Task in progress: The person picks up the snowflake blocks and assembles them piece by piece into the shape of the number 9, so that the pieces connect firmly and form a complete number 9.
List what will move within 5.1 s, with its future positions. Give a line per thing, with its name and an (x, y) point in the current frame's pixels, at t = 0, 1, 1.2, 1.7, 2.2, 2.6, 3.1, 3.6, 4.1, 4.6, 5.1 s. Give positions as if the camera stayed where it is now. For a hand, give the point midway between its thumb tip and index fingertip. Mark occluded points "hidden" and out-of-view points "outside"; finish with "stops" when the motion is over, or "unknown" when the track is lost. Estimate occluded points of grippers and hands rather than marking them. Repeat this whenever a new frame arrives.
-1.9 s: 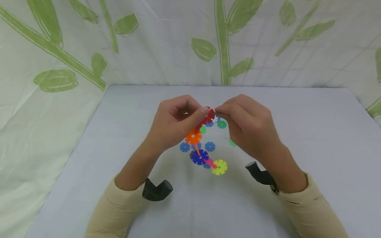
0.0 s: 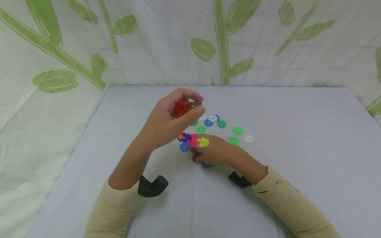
multicolored snowflake block chain: (184, 133) (185, 115) (185, 115) (185, 116) (190, 116) (189, 116) (173, 116) (167, 112) (167, 112) (175, 129) (176, 132)
brown snowflake block: (196, 156) (216, 108) (216, 108) (215, 109) (216, 111) (213, 112) (198, 105) (188, 100) (188, 100) (191, 103) (190, 109)
dark green snowflake block: (195, 124) (195, 124) (195, 124) (195, 124) (195, 124) (195, 124) (195, 124) (195, 124) (193, 135) hidden hidden
left hand: (199, 107) (200, 111) (200, 111) (202, 112) (203, 116) (203, 116) (190, 110) (180, 105) (180, 105) (182, 109) (184, 112)
right hand: (191, 159) (212, 110) (213, 111) (213, 113) (215, 114) (211, 116) (202, 109) (189, 135) (192, 141) (197, 140) (206, 139)

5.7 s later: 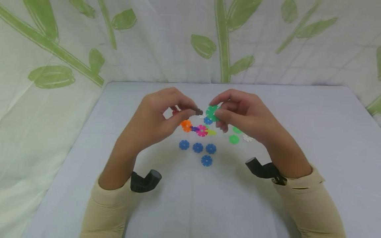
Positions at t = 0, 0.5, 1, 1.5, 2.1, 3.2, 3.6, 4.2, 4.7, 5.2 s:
multicolored snowflake block chain: (186, 124) (194, 126) (194, 129) (193, 134) (190, 123) (189, 140) (189, 137) (190, 137) (188, 134) (185, 133)
brown snowflake block: (198, 112) (203, 112) (203, 115) (196, 116) (195, 115) (198, 115) (195, 110) (196, 111) (191, 114) (189, 113)
dark green snowflake block: (213, 113) (214, 112) (214, 114) (207, 115) (208, 117) (211, 116) (209, 110) (210, 111) (205, 114) (203, 113)
dark green snowflake block: hidden hidden hidden hidden (222, 122) (221, 117) (224, 109) (222, 108) (217, 111) (213, 112)
left hand: (192, 113) (197, 116) (200, 119) (205, 120) (205, 122) (207, 122) (205, 117) (206, 118) (203, 120) (199, 119)
right hand: (213, 111) (214, 110) (214, 113) (210, 109) (218, 123) (217, 121) (221, 114) (219, 114) (216, 116) (209, 118)

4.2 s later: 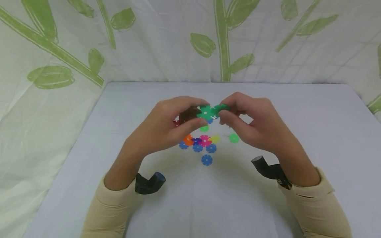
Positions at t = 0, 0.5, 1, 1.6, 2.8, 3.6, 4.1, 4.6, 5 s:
multicolored snowflake block chain: (188, 138) (186, 135) (183, 134) (193, 136) (175, 141) (173, 138) (180, 133) (188, 126) (193, 124)
dark green snowflake block: (206, 113) (201, 116) (199, 115) (201, 116) hidden hidden hidden hidden hidden
dark green snowflake block: (220, 109) (215, 112) (211, 112) (212, 108) (192, 101) (193, 104) (197, 104) (203, 104) (208, 106)
light green snowflake block: (205, 128) (205, 128) (205, 128) (205, 128) (204, 129) (210, 128) (215, 127) (223, 105) (221, 108)
left hand: (204, 119) (201, 121) (197, 120) (206, 119) (185, 99) (187, 103) (191, 103) (196, 105) (199, 106)
right hand: (217, 115) (214, 117) (207, 118) (211, 114) (203, 134) (207, 142) (212, 130) (220, 105) (218, 108)

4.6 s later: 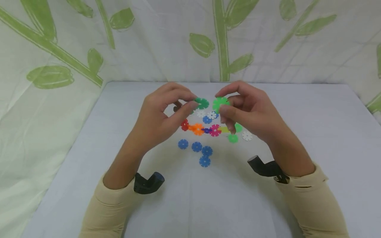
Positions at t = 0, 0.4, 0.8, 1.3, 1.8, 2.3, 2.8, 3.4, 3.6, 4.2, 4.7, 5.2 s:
multicolored snowflake block chain: (186, 126) (191, 124) (195, 126) (201, 131) (191, 130) (193, 129) (189, 132) (195, 133) (195, 134) (192, 135) (193, 139) (190, 138)
dark green snowflake block: hidden hidden hidden (194, 116) (184, 112) (182, 113) (182, 112) (186, 116) (186, 116) (184, 118) (184, 119) (180, 117)
dark green snowflake block: (201, 104) (206, 106) (209, 107) (203, 112) (192, 105) (190, 106) (190, 104) (196, 109) (196, 111) (193, 111) (190, 116) (187, 117)
light green snowflake block: (221, 105) (219, 108) (220, 109) (214, 112) (206, 105) (204, 105) (204, 104) (209, 110) (210, 112) (207, 113) (198, 115) (194, 114)
light green snowflake block: (233, 138) (233, 138) (233, 138) (233, 138) (233, 138) (230, 137) (229, 108) (224, 109) (223, 110) (217, 109) (206, 110) (204, 112)
left hand: (194, 105) (197, 106) (200, 109) (210, 114) (203, 109) (201, 109) (201, 108) (206, 114) (207, 116) (205, 117) (203, 117) (199, 116)
right hand: (218, 105) (216, 108) (216, 109) (215, 110) (229, 135) (230, 138) (226, 114) (220, 117) (220, 117) (216, 116) (212, 113) (232, 123)

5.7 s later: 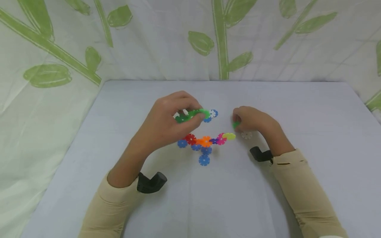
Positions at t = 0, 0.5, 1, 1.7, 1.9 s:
multicolored snowflake block chain: (190, 139) (192, 139) (193, 134) (199, 135) (202, 135)
light green snowflake block: (236, 124) (232, 116) (220, 110) (218, 114) (219, 114)
right hand: (234, 127) (230, 117) (218, 110) stops

